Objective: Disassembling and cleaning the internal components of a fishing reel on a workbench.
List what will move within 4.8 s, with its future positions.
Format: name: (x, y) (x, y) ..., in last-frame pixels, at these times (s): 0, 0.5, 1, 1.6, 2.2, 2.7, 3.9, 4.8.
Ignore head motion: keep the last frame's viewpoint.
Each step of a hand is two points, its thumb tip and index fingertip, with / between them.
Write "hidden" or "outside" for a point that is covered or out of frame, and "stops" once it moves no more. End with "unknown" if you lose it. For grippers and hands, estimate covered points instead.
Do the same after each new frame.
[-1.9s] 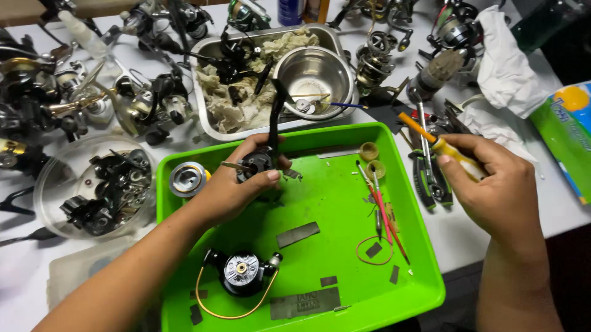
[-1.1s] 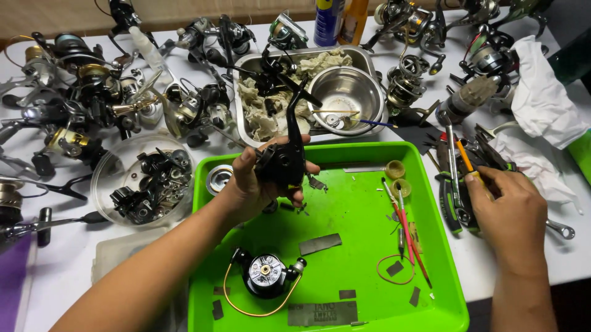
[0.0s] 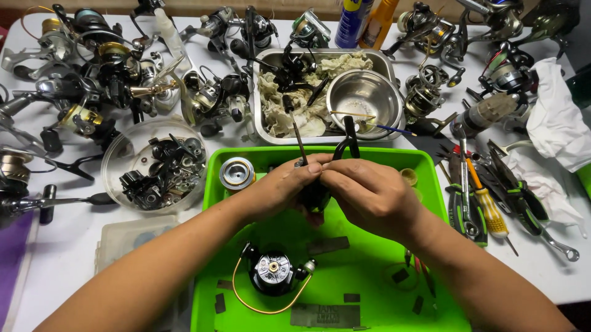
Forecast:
black fishing reel body: (317, 189) (318, 194) (303, 173) (309, 159) (316, 161) (317, 169) (319, 142) (316, 153)
small black and gold reel cap: hidden hidden (304, 197) (317, 182) (325, 180) (324, 190) hidden (329, 165)
left hand: (321, 167)/(342, 160) (321, 171)/(346, 166) (296, 139)/(334, 159) (285, 129)/(327, 139) (302, 141)/(334, 143) (306, 147)/(338, 140) (319, 170)/(311, 119) (293, 145)/(317, 149)
right hand: (332, 179)/(320, 177) (333, 182)/(322, 179) (319, 186)/(317, 163) (318, 182)/(323, 181) (324, 179)/(332, 181) (324, 194)/(336, 192) (341, 154)/(339, 137) (339, 170)/(343, 147)

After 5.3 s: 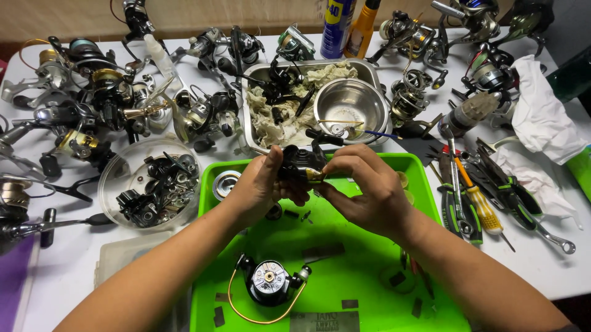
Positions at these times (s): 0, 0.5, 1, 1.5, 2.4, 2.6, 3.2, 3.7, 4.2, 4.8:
black fishing reel body: (302, 164) (303, 166) (318, 157) (329, 163) (331, 200) (332, 204) (334, 201) (335, 196) (338, 190) (320, 189)
small black and gold reel cap: (314, 174) (314, 178) hidden hidden (315, 198) (316, 209) (322, 213) (320, 213) hidden hidden
left hand: (282, 146)/(308, 171) (286, 149)/(307, 176) (311, 192)/(333, 206) (307, 182)/(305, 150) (319, 212)/(313, 191) (322, 224)/(311, 205) (325, 222)/(306, 213) (326, 215)/(325, 204) (323, 204)/(322, 203) (316, 209)/(325, 157)
right hand: (318, 177)/(325, 168) (321, 181)/(328, 177) (332, 168)/(331, 148) (331, 175)/(331, 144) (340, 210)/(336, 192) (339, 213)/(341, 205) (357, 213)/(341, 206) (358, 210)/(341, 206) (359, 205)/(343, 200) (357, 208)/(335, 205)

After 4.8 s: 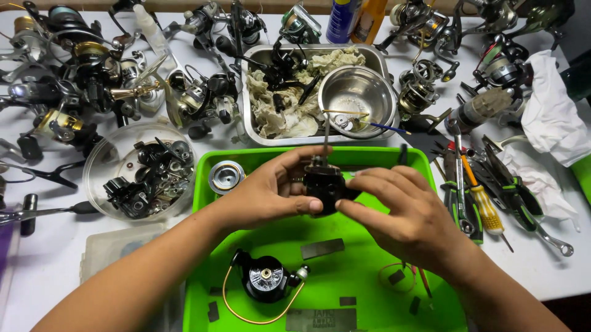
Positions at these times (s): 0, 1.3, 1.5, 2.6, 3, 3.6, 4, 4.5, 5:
black fishing reel body: (324, 185) (298, 145) (299, 148) (288, 129) (288, 133) (289, 133) (290, 137) (298, 151) (302, 159)
thin wooden stick: hidden hidden hidden hidden (327, 171) (327, 167) (378, 145) (369, 159) (340, 182)
small black and gold reel cap: hidden (304, 169) (308, 173) (307, 147) (307, 152) (309, 151) (313, 153) (321, 166) (323, 169)
left hand: (319, 207)/(330, 151) (292, 160)/(294, 122) (284, 164)/(297, 124) (282, 146)/(274, 103) (285, 151)/(277, 105) (287, 152)/(279, 106) (296, 161)/(282, 117) (308, 178)/(293, 131) (315, 182)/(300, 138)
right hand: (363, 207)/(340, 203) (410, 250)/(403, 234) (381, 266)/(363, 251) (413, 177)/(413, 168) (360, 176)/(362, 180) (346, 170)/(353, 177) (375, 155)/(364, 141) (357, 174)/(342, 166) (312, 179)/(316, 178)

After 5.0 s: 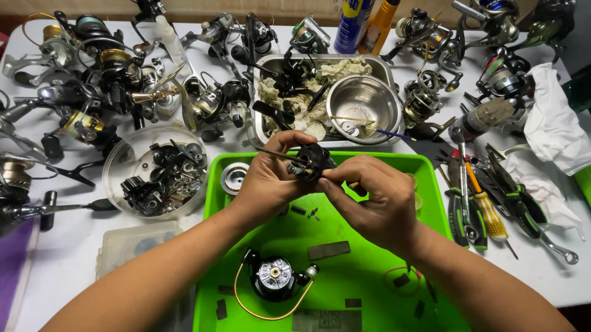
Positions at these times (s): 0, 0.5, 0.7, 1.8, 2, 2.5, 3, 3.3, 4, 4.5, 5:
black fishing reel body: (311, 161) (307, 152) (312, 158) (309, 157) (309, 160) (310, 162) (315, 163) (311, 161) (303, 151) (318, 168) (321, 166)
thin wooden stick: (349, 183) (339, 188) (396, 164) (373, 203) (377, 215) (377, 220) (384, 204) (380, 203) (371, 195) (366, 228) (366, 228)
left hand: (323, 183)/(309, 141) (323, 178)/(312, 134) (326, 184)/(318, 138) (326, 179)/(316, 137) (322, 179)/(311, 137) (319, 174)/(309, 137) (324, 180)/(310, 137) (323, 175)/(309, 131) (317, 176)/(303, 132) (325, 194)/(321, 139) (328, 195)/(322, 133)
right hand: (323, 178)/(326, 177) (326, 179)/(319, 173) (390, 163)/(354, 143) (338, 185)/(334, 188) (337, 190)/(335, 194) (338, 191)/(335, 197) (349, 183)/(351, 189) (343, 182)/(344, 190) (369, 220)/(358, 181) (342, 186)/(331, 144) (340, 180)/(332, 146)

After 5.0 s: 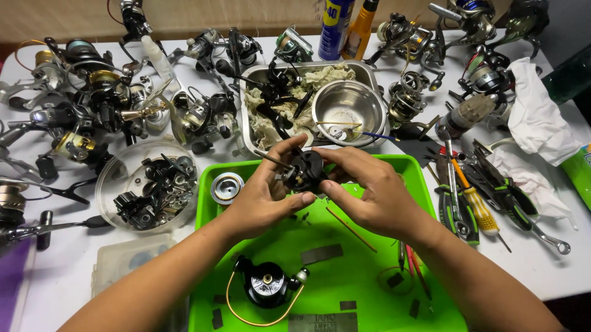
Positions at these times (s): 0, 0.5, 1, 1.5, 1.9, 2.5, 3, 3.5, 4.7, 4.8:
black fishing reel body: (304, 171) (293, 164) (282, 157) (272, 154) (271, 151) (273, 150) (277, 155) (312, 176) stops
black reel side cover: (315, 169) (336, 152) (339, 154) (336, 165) (333, 173) (329, 203) (330, 243) (330, 234) stops
silver drive gear with axle: hidden (301, 161) (287, 155) (275, 151) (272, 148) (274, 147) (279, 152) (318, 174) (327, 176) (328, 176)
left hand: (313, 198)/(305, 138) (295, 179)/(295, 128) (273, 171)/(282, 126) (258, 170)/(276, 128) (255, 167)/(272, 130) (265, 166)/(274, 134) (267, 168)/(277, 135) (311, 201)/(306, 145) (316, 200)/(313, 156) (317, 201)/(314, 156)
right hand: (322, 183)/(313, 150) (359, 151)/(338, 140) (363, 151)/(342, 148) (355, 157)/(337, 158) (351, 164)/(332, 162) (339, 188)/(327, 192) (322, 223)/(326, 226) (329, 172)/(319, 159) (334, 178)/(331, 172) (336, 175)/(333, 169)

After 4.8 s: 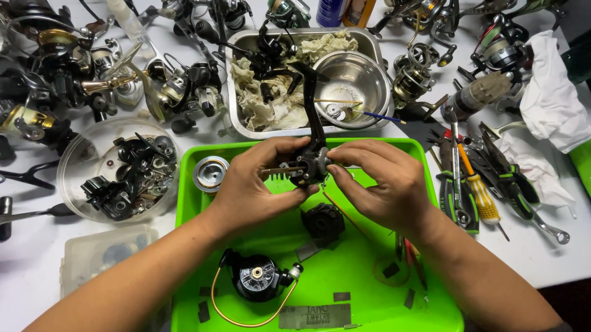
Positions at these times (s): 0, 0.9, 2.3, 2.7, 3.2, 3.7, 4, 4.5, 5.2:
black fishing reel body: (307, 166) (314, 157) (319, 166) (308, 158) (271, 147) (280, 174) (284, 173) (283, 177) (290, 200)
silver drive gear with axle: (323, 163) (339, 148) (333, 156) (334, 146) (340, 133) (341, 130) (338, 135) (334, 138) (333, 138)
left hand: (311, 190)/(308, 140) (307, 186)/(306, 131) (305, 179)/(304, 155) (297, 174)/(291, 143) (266, 168)/(258, 137) (280, 189)/(281, 161) (283, 185)/(282, 156) (279, 179)/(276, 163) (317, 156)/(316, 130)
right hand: (333, 163)/(329, 156) (353, 147)/(343, 142) (338, 154)/(333, 148) (345, 144)/(340, 137) (350, 138)/(347, 131) (351, 132)/(349, 125) (348, 135)/(345, 126) (343, 138)/(339, 131) (342, 142)/(338, 132)

